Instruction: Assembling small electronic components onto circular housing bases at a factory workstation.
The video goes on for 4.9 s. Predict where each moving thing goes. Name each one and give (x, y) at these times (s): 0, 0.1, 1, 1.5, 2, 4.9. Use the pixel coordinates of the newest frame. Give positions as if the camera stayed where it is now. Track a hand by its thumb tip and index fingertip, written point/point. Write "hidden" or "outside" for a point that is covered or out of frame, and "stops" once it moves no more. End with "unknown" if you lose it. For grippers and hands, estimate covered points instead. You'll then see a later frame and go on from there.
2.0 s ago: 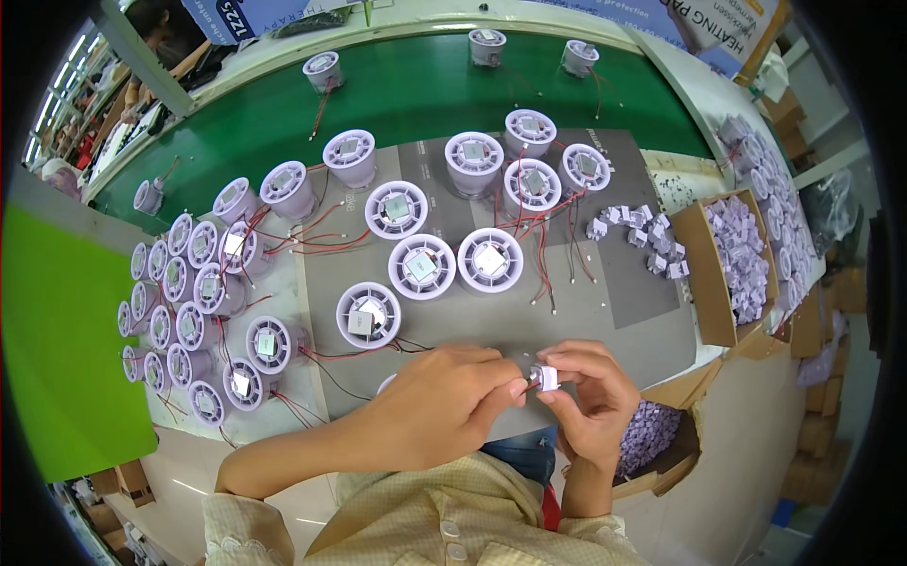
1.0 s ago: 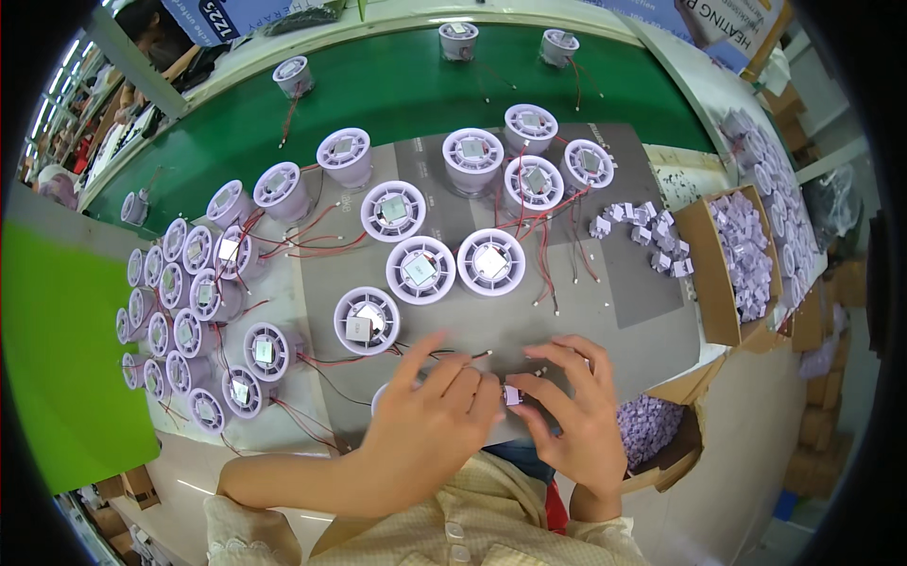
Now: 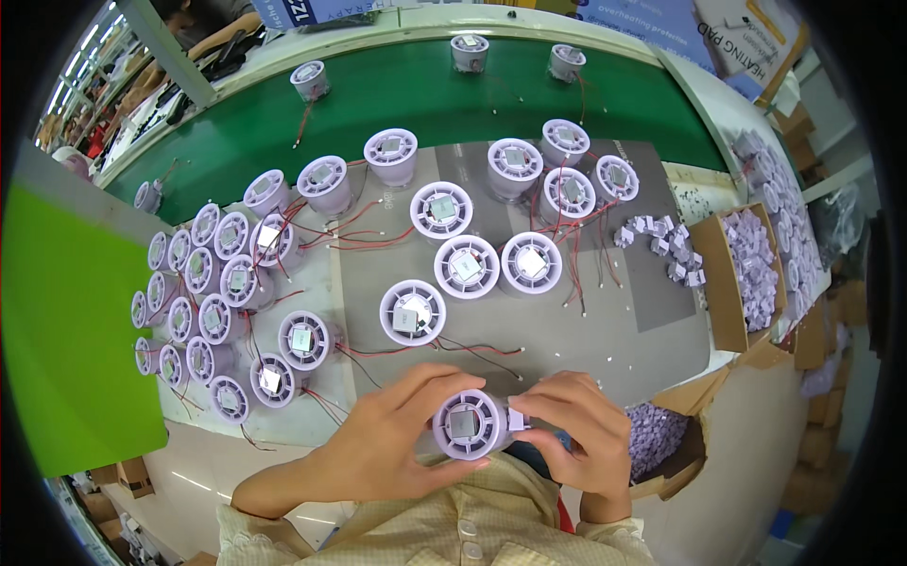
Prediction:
round lilac housing with wires: (469, 424) (469, 428) (487, 481) (471, 545) (434, 514) (758, 399)
left hand: (478, 462)/(482, 379) (480, 466)/(484, 381) (537, 488)/(550, 400) (554, 543)/(552, 459) outside/(318, 565) (623, 356)/(594, 280)
right hand: (515, 435)/(518, 404) (515, 440)/(521, 405) (571, 465)/(576, 430) (633, 471)/(646, 384) (514, 500)/(631, 280) (736, 428)/(791, 362)

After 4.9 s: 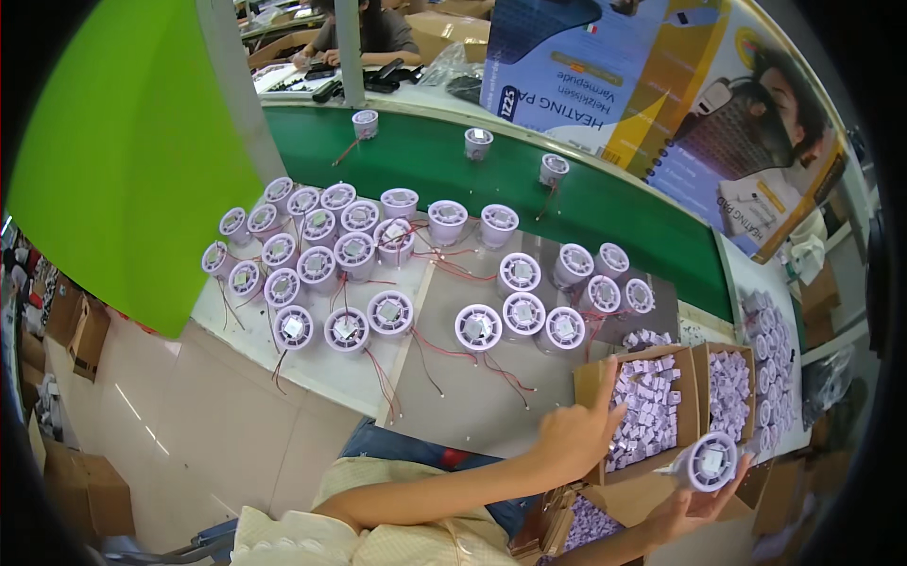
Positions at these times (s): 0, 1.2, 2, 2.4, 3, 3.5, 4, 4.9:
round lilac housing with wires: (707, 463) (479, 423) (486, 411) (451, 339) (416, 289) (393, 225) (351, 127) (325, 122)
small lilac switch block: hidden (513, 445) (537, 418) (504, 353) (479, 295) (468, 260) (371, 126) (360, 121)
round lilac housing with wires: (366, 125) (366, 125) (366, 125) (366, 125) (366, 125) (366, 125) (366, 125) (309, 118)
left hand: (608, 419)/(603, 355) (492, 456)/(502, 392) (506, 445)/(505, 364) (476, 402)/(486, 319) (445, 377)/(456, 275) (442, 342)/(453, 240) (364, 165)/(358, 132) (309, 130)/(299, 115)
right hand: (686, 487)/(743, 455) (508, 437)/(508, 408) (524, 420)/(530, 389) (493, 371)/(504, 340) (491, 316)/(487, 280) (472, 315)/(486, 259) (549, 381)/(584, 339) (650, 443)/(664, 422)

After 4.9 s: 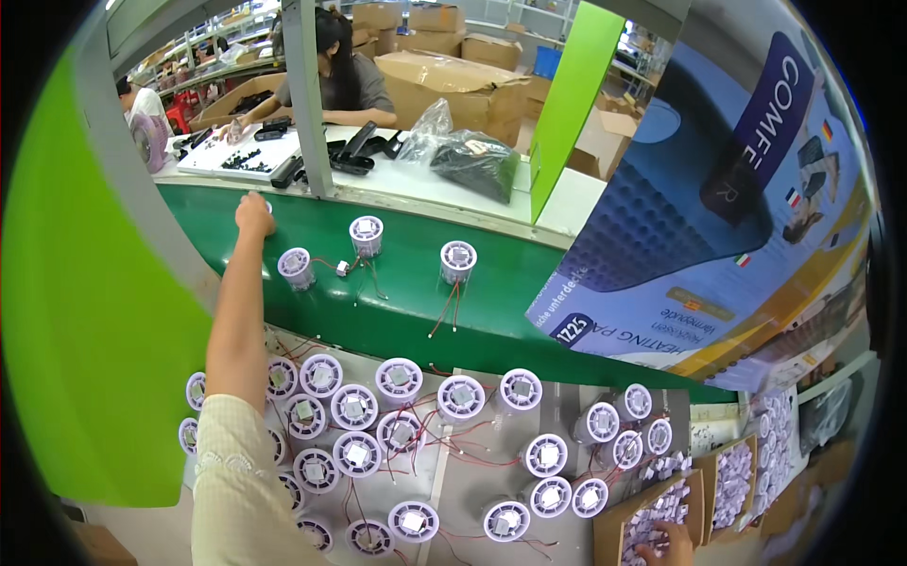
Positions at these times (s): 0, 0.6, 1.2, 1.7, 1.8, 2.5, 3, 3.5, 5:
round lilac housing with wires: (265, 209) (452, 466) (478, 554) stops
round lilac housing with wires: (366, 235) (366, 235) (366, 235) (366, 235) (344, 253) (472, 513) (449, 488) stops
round lilac housing with wires: (458, 260) (458, 260) (458, 260) (458, 260) (458, 260) (458, 260) (458, 260) (412, 375) hidden
small lilac switch block: hidden hidden hidden hidden hidden (639, 539) (625, 554) (616, 550) outside
left hand: (267, 218)/(254, 199) (463, 494)/(440, 421) (512, 541)/(481, 507) (312, 223)/(340, 207) (313, 246)/(338, 220) (441, 505)/(452, 456) (348, 250)/(393, 231) (396, 397)/(394, 333) outside
right hand: (657, 541)/(671, 521) (639, 534)/(650, 526) (652, 530)/(649, 520) (656, 541)/(662, 529) (655, 540)/(663, 528) (645, 544)/(654, 532) (626, 558)/(628, 541) (617, 564)/(613, 527) outside

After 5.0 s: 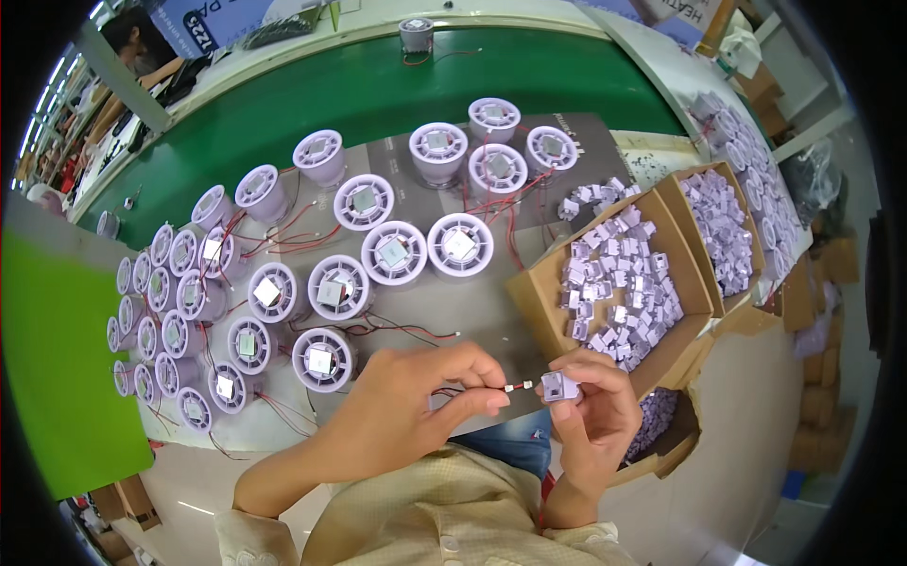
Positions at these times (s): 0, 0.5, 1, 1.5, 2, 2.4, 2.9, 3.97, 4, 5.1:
round lilac housing with wires: hidden (431, 406) (431, 406) (424, 410) (419, 413) (414, 415) (419, 427) (356, 466) stops
small lilac switch block: (558, 386) (519, 390) (504, 390) (484, 411) (504, 411) (459, 420) (469, 431) (408, 484) (405, 482) (400, 481)
left hand: (500, 402)/(496, 385) (495, 412)/(487, 397) (492, 408)/(483, 395) (492, 432)/(479, 415) (397, 435)/(446, 391) (385, 427)/(415, 378) (432, 463)/(439, 375) (439, 491)/(426, 379) (435, 491)/(421, 381) (433, 495)/(414, 375)
right hand: (559, 401)/(567, 365) (532, 409)/(538, 359) (515, 405)/(524, 360) (502, 421)/(499, 388) (513, 430)/(517, 407) (482, 425)/(470, 398) (474, 442)/(482, 407) (473, 451)/(483, 415) (462, 459)/(476, 417) (495, 443)/(462, 434)

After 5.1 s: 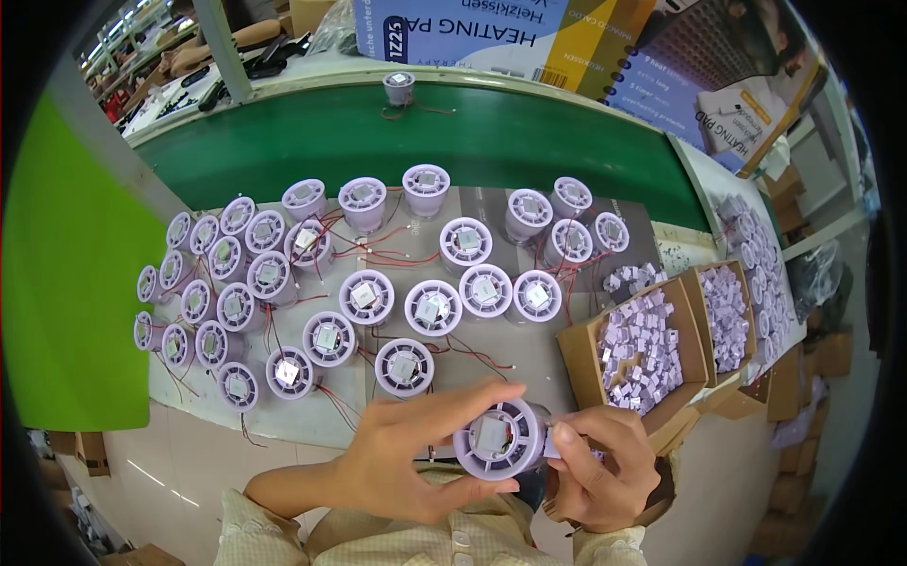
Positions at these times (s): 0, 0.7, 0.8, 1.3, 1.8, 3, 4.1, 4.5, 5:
round lilac housing with wires: (497, 437) (490, 416) (478, 418) (259, 121) hidden (297, 168) stops
small lilac switch block: (553, 441) (564, 404) (557, 405) (285, 114) hidden (300, 157) stops
round lilac housing with wires: (398, 88) (398, 88) (398, 88) (398, 88) (398, 88) (489, 403) (492, 377) stops
small lilac switch block: hidden hidden hidden hidden hidden (619, 420) (586, 450) (579, 443) (577, 441)
left hand: (504, 486)/(516, 384) (504, 434)/(531, 337) (500, 434)/(526, 329) (270, 141)/(254, 107) (305, 110)/(310, 74) (465, 426)/(486, 390) (558, 427)/(552, 440) (560, 431)/(545, 440) (552, 439)/(546, 434)
right hand: (552, 449)/(548, 431) (564, 398)/(571, 369) (554, 395)/(564, 362) (657, 365)/(669, 333) (614, 398)/(631, 367) (624, 444)/(629, 407) (569, 461)/(591, 429) (572, 449)/(586, 423) (573, 448)/(588, 423)

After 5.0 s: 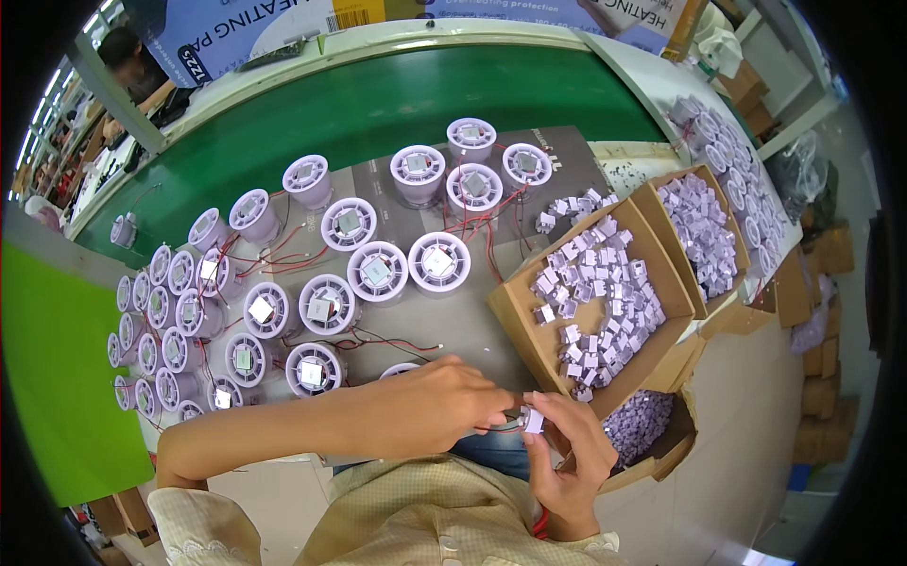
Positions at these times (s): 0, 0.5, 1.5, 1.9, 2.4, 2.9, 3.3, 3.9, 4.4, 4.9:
round lilac housing with wires: (401, 372) (401, 372) (401, 372) (401, 372) (401, 372) (401, 372) (418, 393) (415, 447) (413, 459) (394, 505)
small lilac switch block: (531, 420) (531, 422) (505, 432) (486, 445) (505, 428) (476, 419) (454, 403) (495, 440) (484, 455) hidden
left hand: (496, 424)/(494, 416) (491, 426)/(484, 424) (437, 428)/(463, 408) (419, 420)/(418, 413) (429, 413)/(450, 405) (435, 417)/(447, 408) (389, 406)/(433, 367) (416, 494)/(446, 366) (418, 497)/(438, 407) (437, 503)/(454, 426)
right hand: (530, 427)/(538, 399) (535, 427)/(531, 400) (508, 446)/(507, 416) (496, 454)/(495, 431) (504, 443)/(513, 421) (479, 432)/(482, 409) (463, 420)/(463, 391) (481, 458)/(492, 419) (464, 467)/(482, 433) (513, 501)/(523, 447)

